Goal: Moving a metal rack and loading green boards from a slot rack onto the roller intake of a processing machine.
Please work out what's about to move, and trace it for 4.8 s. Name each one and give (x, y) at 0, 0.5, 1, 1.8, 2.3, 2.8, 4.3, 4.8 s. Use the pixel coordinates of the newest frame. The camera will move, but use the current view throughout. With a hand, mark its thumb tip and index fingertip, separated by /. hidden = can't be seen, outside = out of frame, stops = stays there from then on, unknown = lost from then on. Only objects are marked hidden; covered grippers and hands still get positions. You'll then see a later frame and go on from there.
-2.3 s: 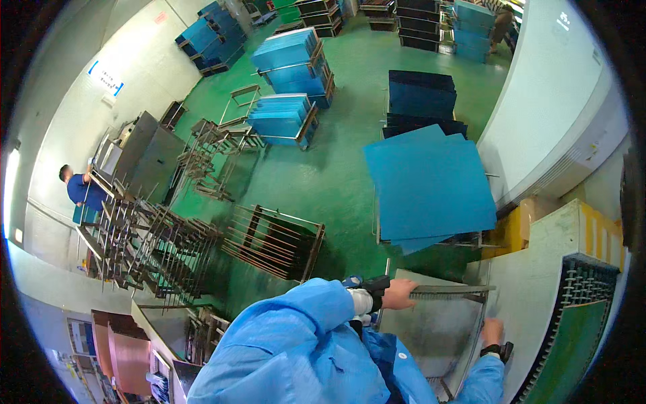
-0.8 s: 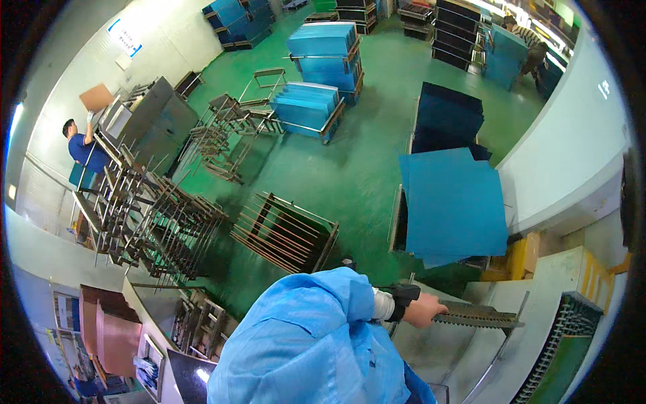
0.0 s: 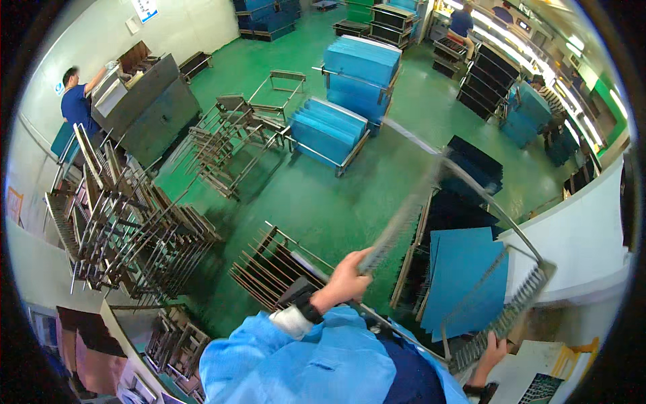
empty metal slot rack: (444, 261) (349, 154) (333, 100) (230, 64) (200, 59) (189, 79) (205, 108) (208, 125)
left hand: (367, 276)/(372, 252) (307, 244)/(300, 238) (315, 192)/(306, 188) (228, 129)/(224, 128) (200, 106)/(195, 107) (184, 125)/(180, 125) (195, 145)/(191, 146) (195, 160)/(194, 164)
right hand: (493, 335)/(494, 334) (426, 183)/(429, 183) (400, 131)/(405, 132) (287, 69)/(292, 70) (240, 60)/(243, 60) (221, 85)/(225, 86) (293, 113)/(297, 116) (288, 126)/(292, 130)

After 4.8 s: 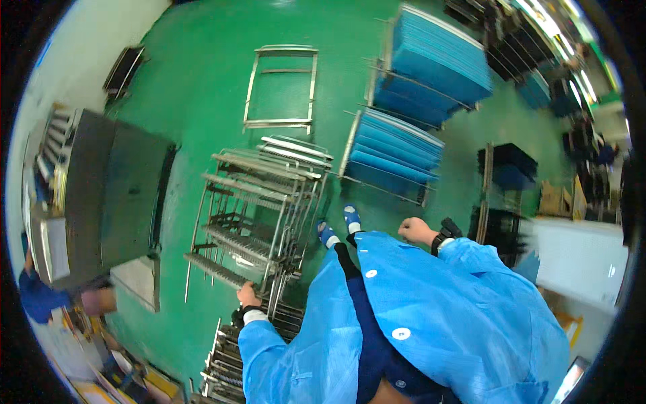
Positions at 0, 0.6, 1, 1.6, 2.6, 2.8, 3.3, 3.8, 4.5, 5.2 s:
empty metal slot rack: (237, 232) (233, 238) (233, 215) stops
left hand: (248, 282)/(247, 283) (239, 282)/(227, 281) (354, 231)/(347, 226) (400, 182)/(398, 183) (407, 221)/(403, 221) (413, 221)/(410, 220) (423, 211)/(419, 210) (420, 195)/(417, 196) (464, 203)/(461, 203) (487, 271)/(485, 271)
right hand: (400, 232)/(403, 232) (431, 239)/(431, 243) (465, 261)/(462, 264) (430, 290)/(428, 292) (469, 284)/(465, 285) (462, 288)/(459, 289) (462, 298)/(458, 299) (472, 277)/(468, 278) (422, 305)/(419, 306) (402, 321)/(399, 320)

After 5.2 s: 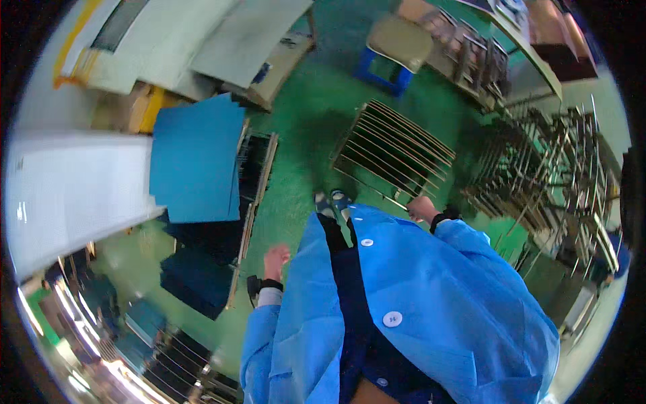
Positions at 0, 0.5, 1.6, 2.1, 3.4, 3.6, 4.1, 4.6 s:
slot rack of green boards: (394, 154) (394, 154) (382, 164) (377, 169) (385, 143) (372, 107) (310, 29) (225, 14)
green board: hidden (378, 179) (363, 204) (360, 215) (364, 224) (358, 200) (345, 107) (285, 52)
green board: hidden (381, 173) (369, 193) (364, 202) (371, 193) (360, 164) (322, 62) (249, 18)
left hand: (283, 250)/(285, 248) (291, 141)/(293, 141) (323, 140)/(321, 141) (316, 156)/(315, 149) (297, 151)/(298, 139) (284, 128)/(284, 118) (233, 67)/(233, 64) (193, 76)/(194, 75)
right hand: (409, 209)/(411, 211) (433, 226)/(432, 229) (431, 198)/(428, 197) (430, 198)/(427, 198) (461, 197)/(458, 193) (466, 158)/(461, 155) (409, 35)/(405, 34) outside

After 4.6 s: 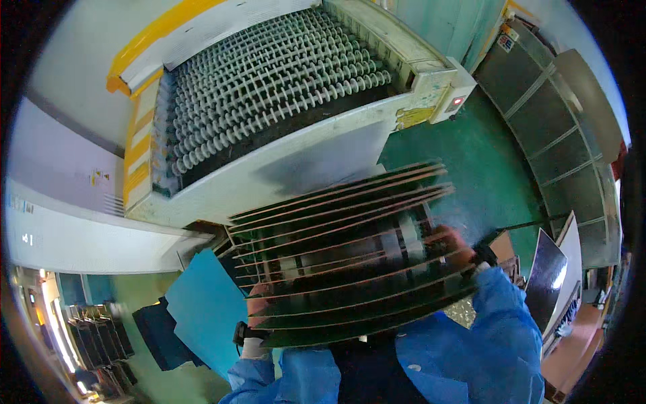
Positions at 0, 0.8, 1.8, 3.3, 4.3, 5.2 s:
slot rack of green boards: (348, 258) (332, 230) stops
green board: (363, 331) (365, 280) (341, 260) (261, 87) (239, 72) (235, 55)
green board: (361, 315) (342, 263) stops
left hand: (269, 290)/(270, 287) (304, 339)/(299, 334) (322, 380)/(324, 376) (310, 370)/(309, 368) (315, 369)/(315, 366) (335, 373)/(333, 371)
right hand: (434, 243)/(429, 235) (439, 162)/(433, 166) (362, 282)/(365, 274) (353, 81)/(349, 80) (258, 110)/(251, 95) (249, 85)/(252, 73)

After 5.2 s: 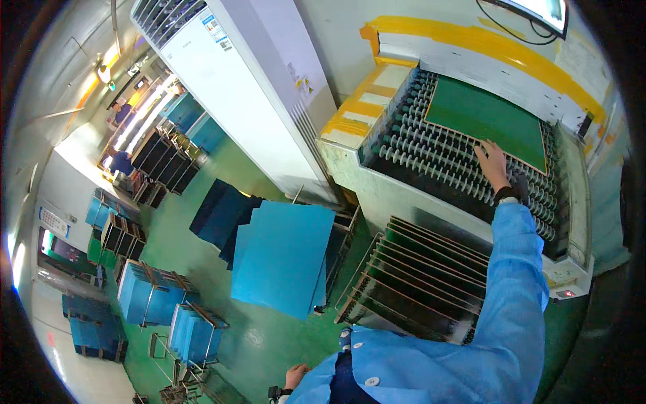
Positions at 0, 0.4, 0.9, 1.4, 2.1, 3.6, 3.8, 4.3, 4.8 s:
green board: (409, 303) (409, 303) (409, 303) (409, 323) (410, 319) (407, 321) (404, 318) (409, 313) (407, 313)
left hand: (305, 368)/(305, 365) (305, 348)/(307, 348) (299, 348)/(299, 346) (301, 342)/(305, 341) (301, 342)/(304, 342) (310, 353)/(312, 351) stops
right hand: (477, 150)/(484, 142) (480, 217)/(482, 209) (395, 342)/(398, 327) (419, 340)/(429, 334) (425, 334)/(440, 324) (429, 333)/(443, 322) (431, 331)/(443, 322) (438, 329)/(452, 313) (438, 329)/(452, 316)

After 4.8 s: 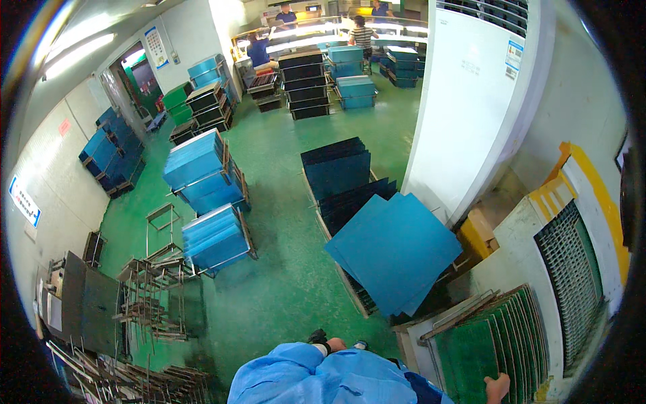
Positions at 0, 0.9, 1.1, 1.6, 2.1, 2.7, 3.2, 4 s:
green board: (467, 361) (469, 360) (467, 363) (467, 362) (468, 362) (467, 363) (468, 363) (561, 354)
left hand: (348, 351)/(344, 349) (343, 350)/(340, 347) (346, 350)/(341, 348) (350, 352)/(347, 351) (347, 350)/(343, 350) (345, 351)/(341, 350) (347, 352)/(343, 350) (363, 357)/(358, 353)

